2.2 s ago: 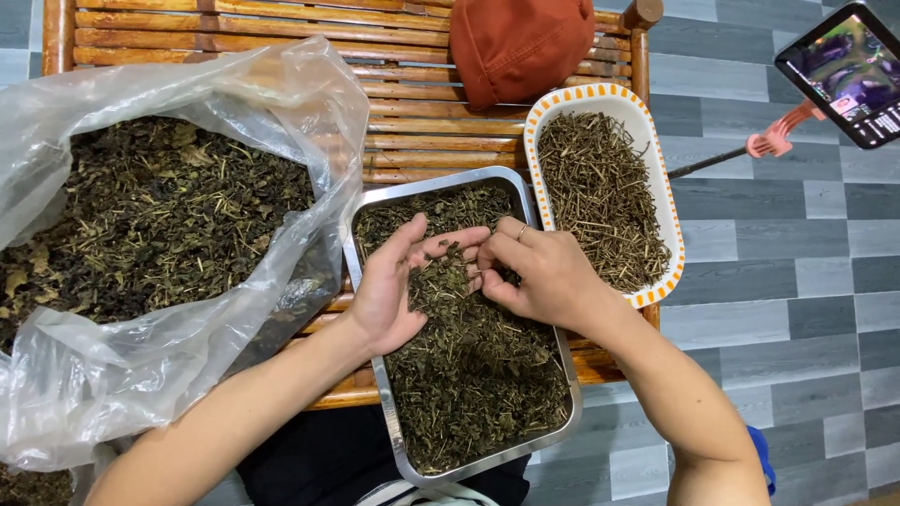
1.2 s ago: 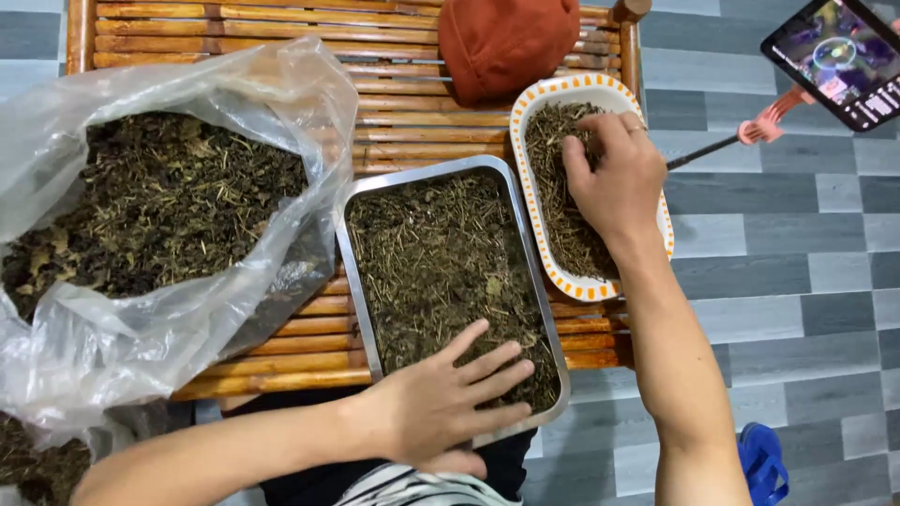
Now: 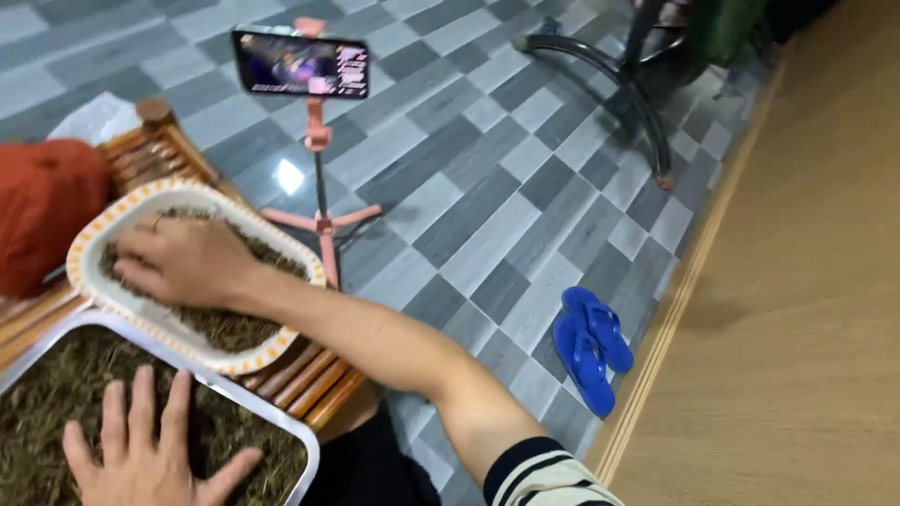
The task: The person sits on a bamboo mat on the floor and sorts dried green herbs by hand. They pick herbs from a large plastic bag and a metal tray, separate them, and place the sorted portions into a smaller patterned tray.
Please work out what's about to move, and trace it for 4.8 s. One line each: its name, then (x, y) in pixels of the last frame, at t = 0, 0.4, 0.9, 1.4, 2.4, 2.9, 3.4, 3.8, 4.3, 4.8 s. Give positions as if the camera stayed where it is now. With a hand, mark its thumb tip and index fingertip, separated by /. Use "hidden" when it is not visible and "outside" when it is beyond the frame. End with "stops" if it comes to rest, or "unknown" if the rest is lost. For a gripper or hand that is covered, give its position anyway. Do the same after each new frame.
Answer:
handful of dried green herbs: hidden hidden hidden (94, 462) (62, 467) (62, 463) (47, 457) (51, 456) (56, 456) (40, 457)
left hand: (256, 450)/(180, 374) (237, 412)/(202, 377) (212, 439)/(186, 413) (62, 413)/(120, 395) (21, 419)/(96, 380) (18, 420)/(98, 377) outside/(71, 369) outside/(75, 373) (10, 425)/(84, 377) outside/(75, 378)
right hand: (117, 266)/(121, 258) (143, 256)/(152, 247) (135, 265)/(137, 258) (124, 297)/(124, 296) (81, 422)/(51, 418) (57, 426)/(57, 416) (123, 283)/(102, 280) (49, 440)/(32, 417) (57, 424)/(42, 416) (56, 435)/(44, 426)

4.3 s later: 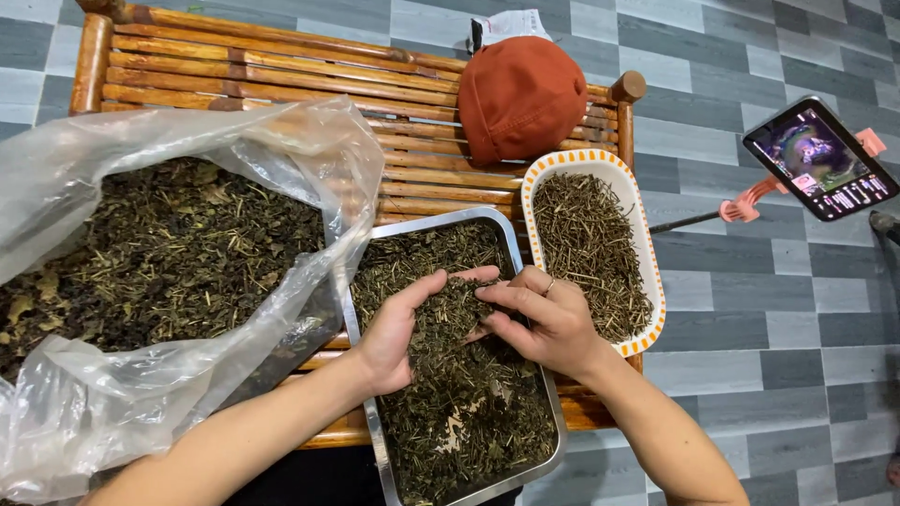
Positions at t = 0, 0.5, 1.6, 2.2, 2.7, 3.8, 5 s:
right hand: (486, 310)/(480, 294) (484, 319)/(480, 304) (479, 325)/(475, 317) (503, 310)/(497, 307) (508, 308)/(509, 324) (490, 320)/(484, 320) (465, 360)/(444, 321)

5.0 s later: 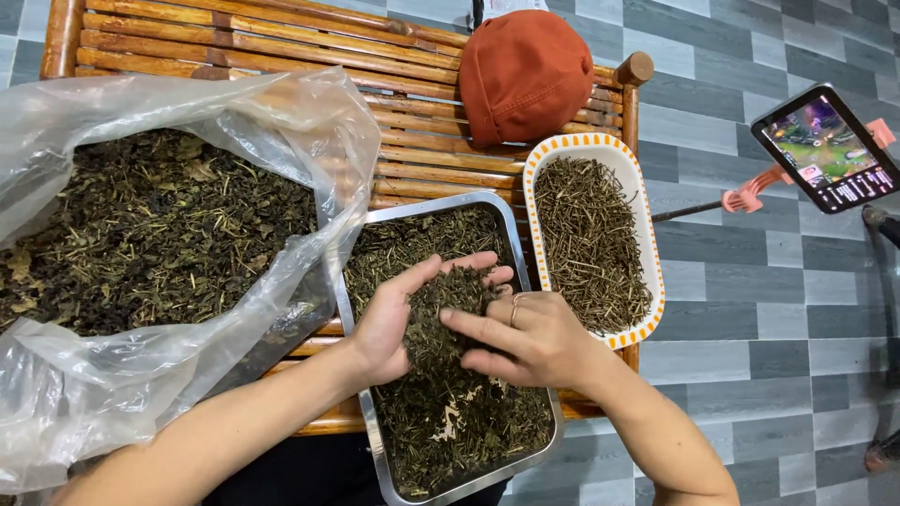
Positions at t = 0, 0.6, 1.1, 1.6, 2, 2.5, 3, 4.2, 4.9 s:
right hand: (466, 350)/(445, 310) (471, 355)/(459, 319) (463, 349)/(453, 311) (468, 341)/(457, 322) (462, 342)/(463, 340) (614, 230)/(621, 243) (470, 308)/(474, 302) (640, 209)/(628, 219) (449, 369)/(430, 312)

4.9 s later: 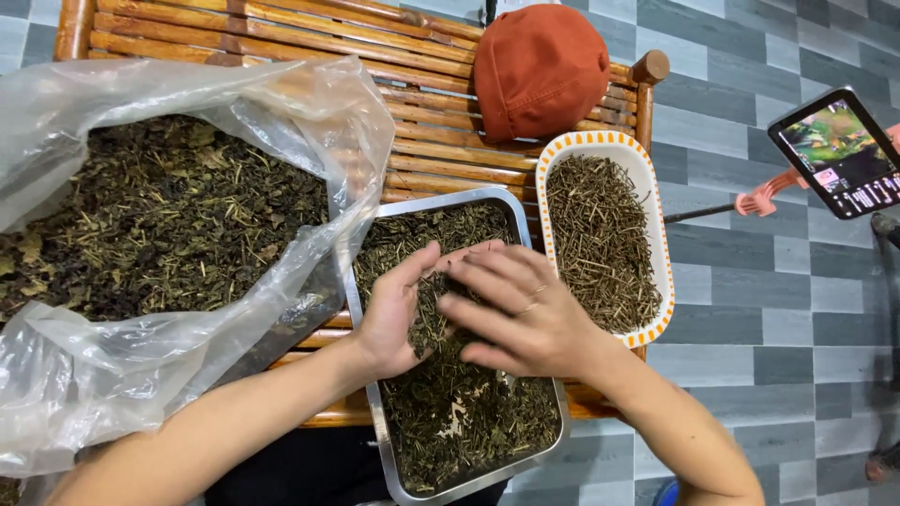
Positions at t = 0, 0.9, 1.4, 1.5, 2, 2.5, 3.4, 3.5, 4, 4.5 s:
left hand: (434, 243)/(491, 243) (426, 235)/(484, 242) (419, 240)/(472, 250) (425, 238)/(485, 249) (429, 238)/(491, 252) (432, 238)/(501, 241) (439, 243)/(502, 249) (440, 242)/(502, 246) (425, 241)/(491, 239) (423, 240)/(494, 238)
right hand: (458, 362)/(439, 305) (451, 322)/(450, 315) (441, 318)/(442, 315) (452, 315)/(452, 310) (482, 297)/(484, 294) (579, 244)/(586, 236) (486, 284)/(484, 286) (496, 275)/(488, 286) (469, 314)/(474, 300) (470, 320)/(466, 285)

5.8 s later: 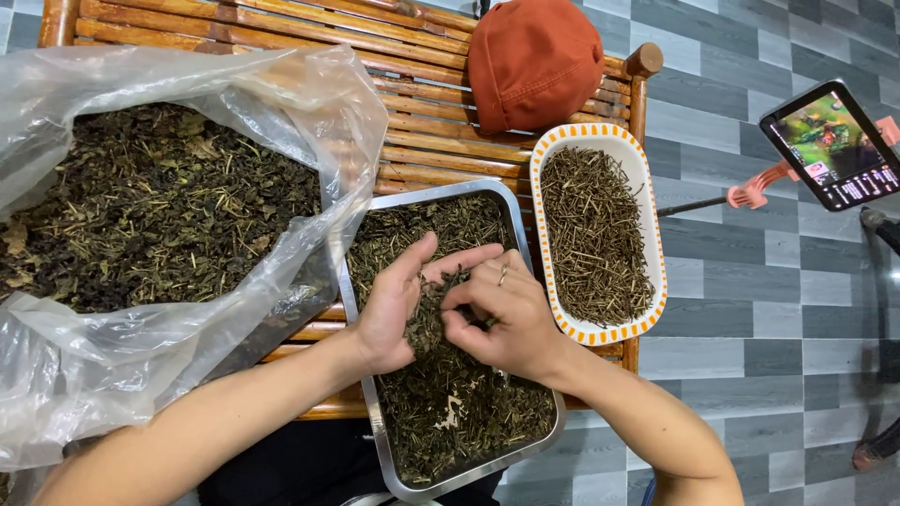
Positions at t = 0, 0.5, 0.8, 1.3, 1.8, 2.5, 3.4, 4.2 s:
handful of dried green herbs: (429, 309) (447, 310) hidden hidden hidden hidden hidden hidden
handful of dried green herbs: hidden hidden hidden hidden hidden (449, 307) (446, 278) (448, 276)
left hand: (427, 230)/(497, 245) (457, 253)/(480, 302) (492, 320)/(496, 317) (437, 232)/(476, 235) (464, 257)/(501, 246) (443, 240)/(483, 255) (428, 232)/(476, 238) (428, 226)/(477, 233)
right hand: (442, 307)/(445, 309) (625, 227)/(604, 244) (596, 209)/(578, 211) (417, 397)/(401, 303) (434, 336)/(438, 306) (444, 352)/(440, 282) (481, 329)/(461, 313) (459, 315)/(453, 321)

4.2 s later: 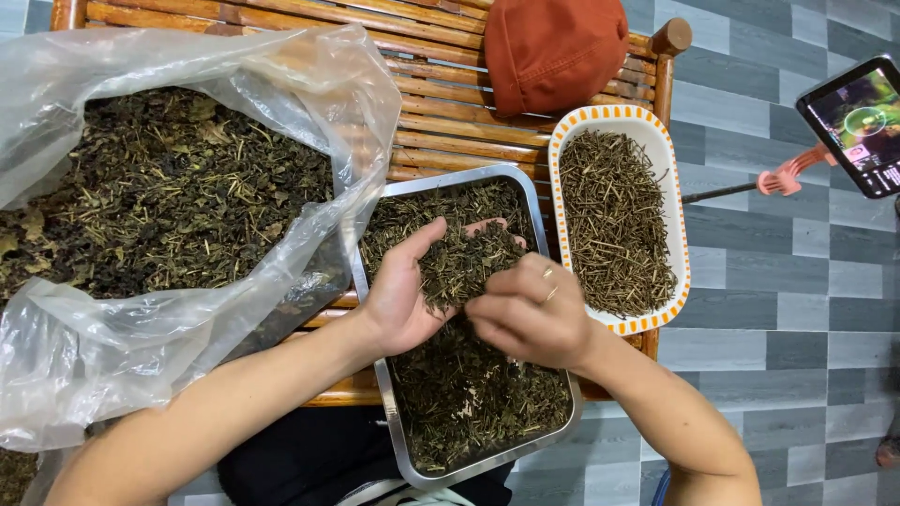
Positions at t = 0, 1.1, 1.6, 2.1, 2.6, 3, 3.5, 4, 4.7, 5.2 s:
handful of dried green herbs: (464, 264) (470, 269) (466, 268) (469, 273) (474, 279) (469, 278) (472, 281) (476, 284) (469, 289) (473, 291)
left hand: (443, 213)/(494, 221) (457, 221)/(507, 220) (447, 219)/(496, 216) (453, 221)/(509, 220) (460, 225)/(514, 225) (447, 231)/(497, 234) (452, 230)/(504, 233) (462, 240)/(514, 246) stops
right hand: (476, 304)/(470, 311) (523, 265)/(526, 236) (476, 301)/(484, 299) (531, 289)/(536, 285) (608, 257)/(617, 248) (519, 280)/(516, 280) (541, 291)/(534, 291) (596, 286)/(609, 266) (468, 351)/(479, 317) (521, 324)/(520, 308)

